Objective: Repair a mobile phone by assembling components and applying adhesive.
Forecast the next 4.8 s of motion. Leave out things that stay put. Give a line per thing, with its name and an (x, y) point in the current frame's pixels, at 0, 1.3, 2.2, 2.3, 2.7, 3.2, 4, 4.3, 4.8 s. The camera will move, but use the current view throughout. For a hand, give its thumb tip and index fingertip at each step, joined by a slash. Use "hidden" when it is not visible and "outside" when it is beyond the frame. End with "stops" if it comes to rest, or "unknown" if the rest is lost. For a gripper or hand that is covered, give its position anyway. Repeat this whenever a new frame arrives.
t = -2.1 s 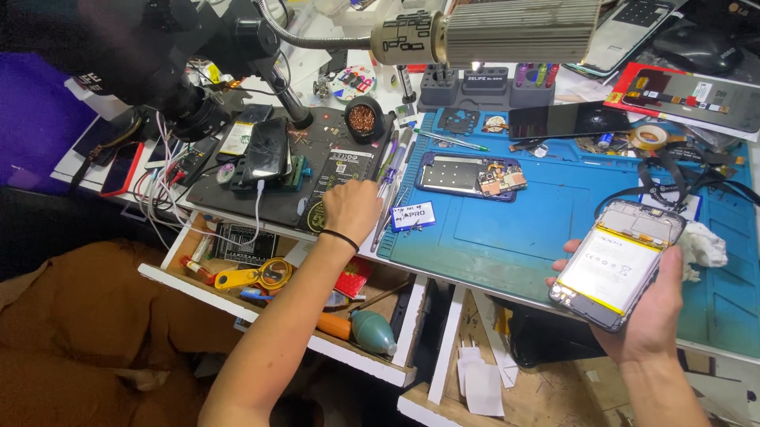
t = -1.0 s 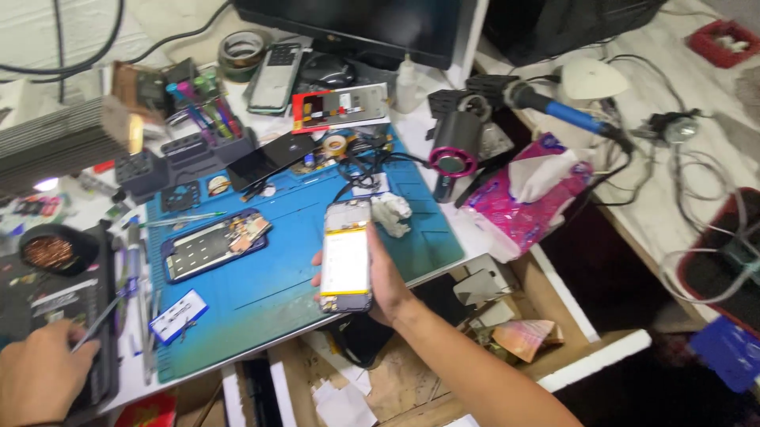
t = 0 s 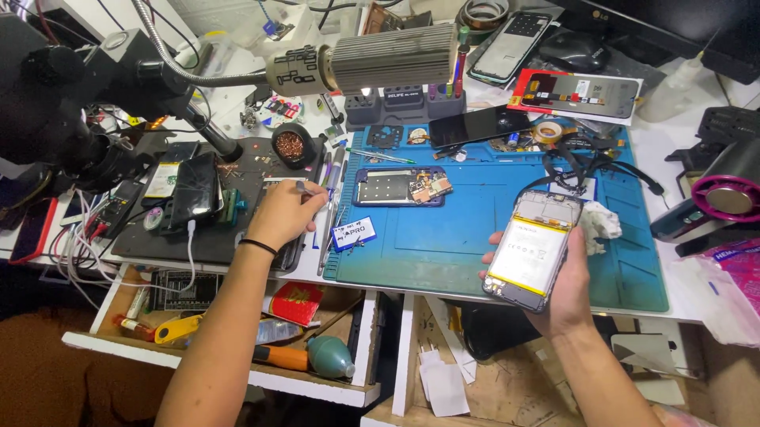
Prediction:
opened phone chassis: (532, 249) (521, 225) (523, 228) (522, 228) (516, 234) (513, 247) (523, 246) (533, 248) (544, 245)
white phone battery with yellow edges: (528, 255) (519, 239) (518, 244) (518, 245) (510, 250) (512, 260) (516, 252) stops
double-ended metal pry tool: (306, 191) (420, 246) (426, 264) (431, 270) (436, 265) (423, 244) (327, 192) (335, 201) (343, 209)
left hand: (319, 199)/(323, 197) (436, 240)/(442, 234) (453, 251)/(453, 248) (462, 254)/(458, 252) (466, 253)/(464, 251) (452, 241)/(451, 247) (313, 217)/(318, 199) (333, 213)/(330, 193) (507, 263)/(486, 254)
right hand: (578, 224)/(513, 218) (574, 213)/(510, 200) (568, 218)/(502, 204) (569, 220)/(503, 205) (558, 225)/(487, 217) (549, 227)/(487, 236) (546, 233)/(503, 216) (552, 232)/(509, 215) (558, 230)/(520, 223)

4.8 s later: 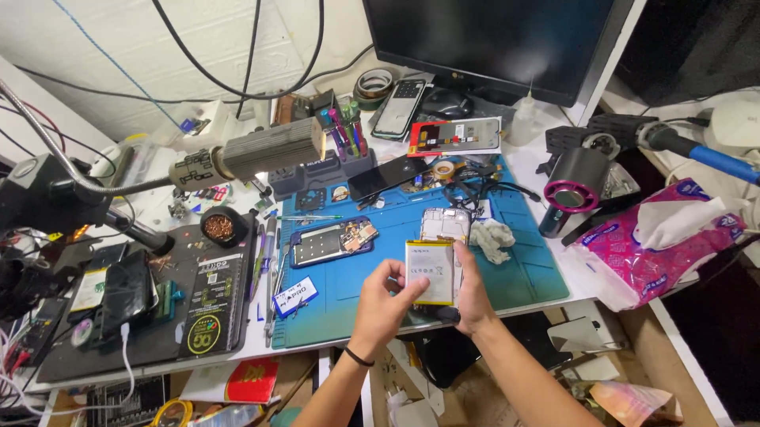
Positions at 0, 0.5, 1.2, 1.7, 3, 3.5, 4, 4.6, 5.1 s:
opened phone chassis: (442, 259) (436, 270) (425, 277) (432, 265) (423, 285) stops
white phone battery with yellow edges: (430, 272) (254, 277) (326, 313) stops
grey hair dryer with magenta ring: (575, 186) (575, 186) (575, 186) (575, 186) (579, 174) (522, 123) (533, 107) (536, 98) (537, 108)
left hand: (427, 282)/(410, 279) (249, 281)/(241, 282) (316, 308)/(313, 301) (450, 329)/(385, 244) (620, 205)/(563, 121) (561, 140)/(524, 91) (559, 123)/(534, 80) (560, 115)/(541, 72) (552, 127)/(541, 79)
right hand: (457, 244)/(429, 245) (420, 271)/(416, 251) (421, 290)/(421, 262) (420, 283)/(403, 278) (583, 253)/(619, 228) (567, 246)/(594, 219) (557, 247)/(581, 217) (543, 238)/(539, 215) (544, 240)/(543, 215)

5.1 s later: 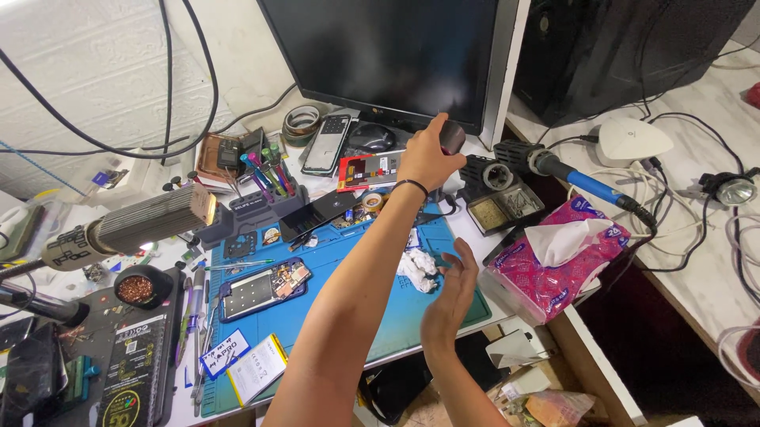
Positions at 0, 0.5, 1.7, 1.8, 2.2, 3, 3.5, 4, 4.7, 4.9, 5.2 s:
grey hair dryer with magenta ring: (450, 138) (441, 134) (442, 135) (440, 146) (440, 146) (440, 146) (440, 146) (440, 149) (438, 148) (436, 148) (428, 153)
left hand: (458, 158)/(445, 115) (458, 150)/(429, 114) (461, 133)/(421, 101) (446, 146)/(419, 108) outside/(391, 418) (354, 375)/(319, 315) (384, 347)/(355, 283) (444, 188)/(423, 177) (438, 182)/(428, 178) (438, 182)/(427, 178) (433, 187)/(422, 175)
right hand: (459, 268)/(458, 243) (459, 270)/(457, 243) (459, 271)/(459, 246) (455, 274)/(457, 246) (430, 295)/(425, 274) (420, 284)/(415, 268) (430, 282)/(427, 265) (440, 281)/(439, 264) stops

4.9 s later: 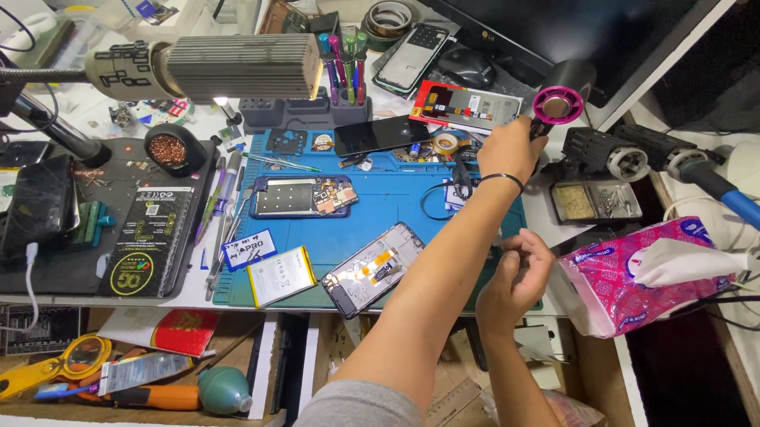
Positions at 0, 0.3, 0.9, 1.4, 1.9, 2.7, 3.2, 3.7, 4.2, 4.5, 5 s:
opened phone chassis: (374, 269) (374, 269) (374, 269) (374, 269) (374, 269) (420, 296) (430, 298) (431, 299) (424, 300) (426, 298) (444, 301)
gold-handled craft knife: (240, 344) (240, 344) (240, 344) (240, 344) (240, 344) (240, 344) (240, 344) (240, 344) (240, 344) (243, 326) (196, 320)
left hand: (541, 141)/(526, 132) (536, 145)/(524, 126) (354, 325)/(356, 306) (359, 311)/(341, 231) (362, 304)/(315, 233) (419, 361)/(322, 297) (245, 245)/(239, 222) (217, 224)/(209, 241) (176, 247)/(175, 263) (240, 343)/(235, 328) (183, 351)/(184, 333)
right hand: (512, 253)/(520, 233) (512, 253)/(521, 235) (440, 279)/(439, 254) (442, 266)/(445, 247) (439, 255)/(440, 253) (449, 327)/(413, 228) (475, 302)/(405, 242) (476, 301)/(402, 243) (457, 300)/(403, 243) (484, 295)/(389, 248) (503, 309)/(410, 242)

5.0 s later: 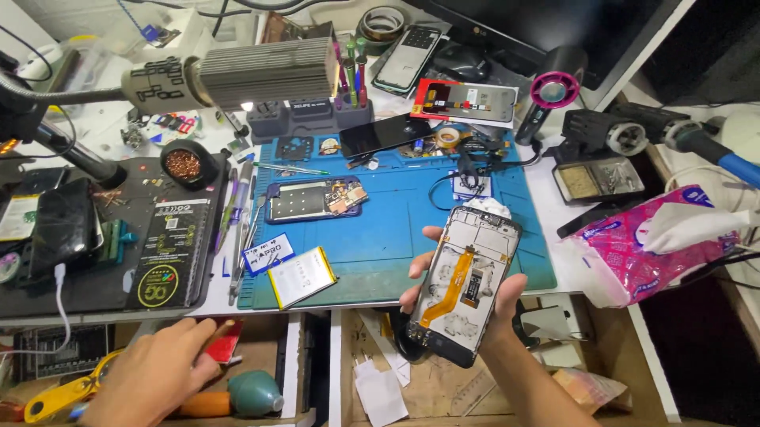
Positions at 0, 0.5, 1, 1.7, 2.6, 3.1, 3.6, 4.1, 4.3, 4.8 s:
opened phone chassis: (465, 285) (463, 276) (454, 274) (440, 292) (445, 294) (439, 298) (435, 295) (448, 294) (444, 297) (451, 301)
gold-handled craft knife: (223, 329) (395, 309) (367, 273) (311, 219) (365, 307) (372, 318) (332, 255) (299, 208) (289, 250) (349, 312)
left hand: (214, 360)/(212, 343) (440, 363)/(386, 313) (407, 344)/(368, 288) (311, 215)/(315, 218) (397, 302)/(400, 287) (398, 316)/(399, 305) (374, 264)/(356, 253) (285, 213)/(304, 204) (308, 256)/(318, 257) (389, 293)/(407, 274)
right hand: (523, 285)/(427, 233) (490, 304)/(452, 231) (458, 314)/(454, 223) (452, 332)/(436, 241) (441, 339)/(439, 250) (434, 343)/(432, 259) (442, 333)/(437, 250) (460, 327)/(441, 253) (453, 334)/(441, 252) (494, 313)/(442, 250)

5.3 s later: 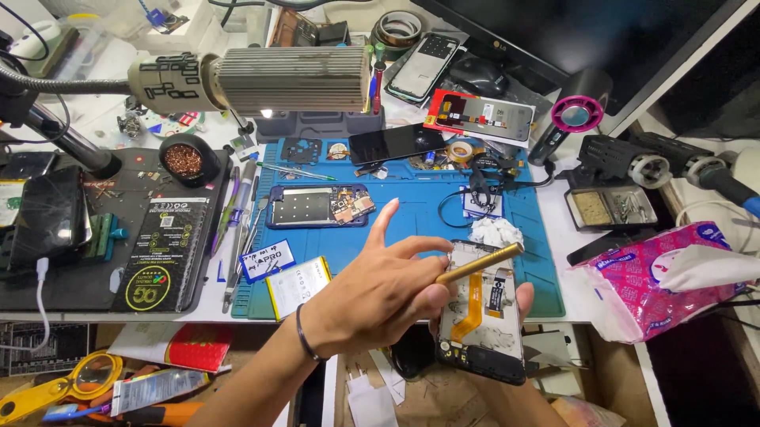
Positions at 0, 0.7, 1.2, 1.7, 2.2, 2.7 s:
opened phone chassis: (482, 311) (474, 308) (458, 317) (463, 317) (466, 317) (470, 313)
gold-handled craft knife: (469, 267) (344, 196) (393, 316) (404, 338) (409, 351) (432, 367)
left hand: (441, 287)/(431, 298) (353, 238)/(379, 263) (436, 300)/(443, 280) (443, 317)/(450, 309) (451, 318)/(452, 314) (461, 321)/(460, 317)
right hand: (534, 310)/(452, 267) (534, 297)/(448, 262) (480, 330)/(447, 260) (466, 350)/(441, 272) (455, 360)/(441, 275) (464, 362)/(442, 274)

